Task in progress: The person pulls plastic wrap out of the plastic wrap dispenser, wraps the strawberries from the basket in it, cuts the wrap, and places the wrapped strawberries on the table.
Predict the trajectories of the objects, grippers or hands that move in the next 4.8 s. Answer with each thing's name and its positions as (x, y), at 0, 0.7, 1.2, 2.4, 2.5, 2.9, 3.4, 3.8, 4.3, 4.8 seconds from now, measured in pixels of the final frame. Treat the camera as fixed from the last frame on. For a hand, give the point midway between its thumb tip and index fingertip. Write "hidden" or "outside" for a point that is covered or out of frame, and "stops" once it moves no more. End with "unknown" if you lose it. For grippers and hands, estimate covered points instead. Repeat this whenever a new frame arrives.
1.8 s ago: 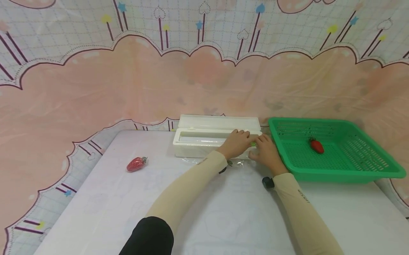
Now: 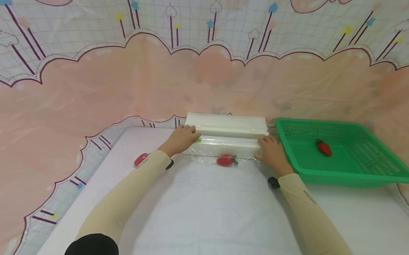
red strawberry: (226, 161) (226, 161) (226, 161) (227, 160) (227, 160) (227, 164) (227, 168) (227, 170) (226, 185) (230, 188)
sheet of clear plastic wrap: (224, 156) (224, 156) (224, 156) (226, 159) (225, 159) (226, 163) (225, 167) (225, 172) (223, 186) (226, 182)
small green cutter slider: (199, 140) (183, 139) stops
left hand: (193, 140) (178, 139) (179, 137) (222, 159) (221, 160) (221, 165) (220, 164) (221, 169) (217, 185) (220, 186)
right hand: (254, 146) (254, 147) (254, 146) (231, 160) (229, 161) (229, 163) (229, 167) (228, 170) (228, 185) (229, 189)

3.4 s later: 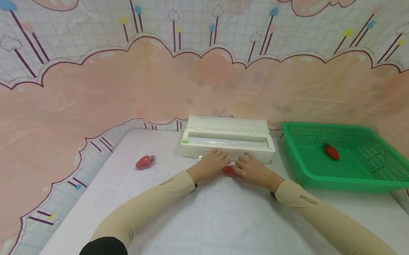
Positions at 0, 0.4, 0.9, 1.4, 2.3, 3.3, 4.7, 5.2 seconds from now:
red strawberry: (229, 171) (229, 173) (228, 188) (232, 191) (234, 191) (233, 190) (234, 188) (234, 186)
sheet of clear plastic wrap: (229, 168) (229, 170) (228, 184) (231, 184) stops
left hand: (222, 167) (223, 172) (219, 187) (222, 188) (226, 189) (226, 190) (227, 188) (226, 183)
right hand: (232, 169) (230, 173) (230, 188) (231, 191) (232, 193) (232, 193) (234, 187) (233, 187)

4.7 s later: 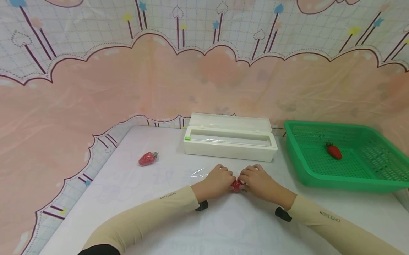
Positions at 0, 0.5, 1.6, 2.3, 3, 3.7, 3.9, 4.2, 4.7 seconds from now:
left hand: (229, 186) (228, 181) stops

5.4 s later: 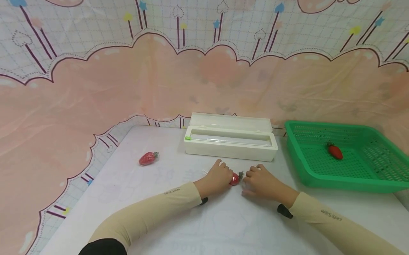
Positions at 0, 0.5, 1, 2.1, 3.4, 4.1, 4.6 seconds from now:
red strawberry: (235, 179) (234, 178) (236, 174) (235, 169) (237, 169) (234, 171) (235, 166)
sheet of clear plastic wrap: (235, 179) (234, 178) (236, 175) (235, 171) (237, 169) (234, 171) (235, 166)
left hand: (225, 180) (228, 180) (229, 173) (227, 168) (226, 166) (227, 172) (224, 167)
right hand: (241, 188) (236, 187) (237, 176) (233, 172) (230, 172) (235, 165) (237, 167)

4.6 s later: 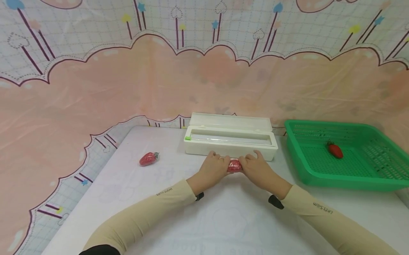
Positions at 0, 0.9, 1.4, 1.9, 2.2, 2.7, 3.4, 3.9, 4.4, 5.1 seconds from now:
red strawberry: (235, 166) (231, 167) (229, 165) (223, 162) (220, 160) (207, 161) (183, 162) (163, 170) (153, 173) (139, 178)
sheet of clear plastic wrap: (235, 166) (231, 167) (229, 165) (223, 162) (220, 160) (207, 161) (183, 162) (163, 170) (153, 173) (139, 178)
left hand: (224, 167) (224, 164) (219, 165) (213, 161) (210, 160) (198, 162) (176, 163) (156, 171) (145, 174) (131, 181)
right hand: (236, 167) (230, 165) (232, 160) (229, 160) (219, 158) (207, 159) (182, 161) (165, 167) (152, 171) (139, 176)

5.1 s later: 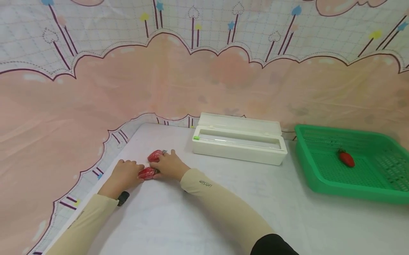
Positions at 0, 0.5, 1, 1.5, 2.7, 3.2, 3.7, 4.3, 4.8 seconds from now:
left hand: (139, 176) (141, 169) (163, 155) (192, 148) (210, 144) (210, 143) (213, 141) (224, 139) (226, 138)
right hand: (147, 172) (150, 167) (175, 153) (208, 149) (261, 150) (262, 151) (261, 146) (266, 143) (267, 144)

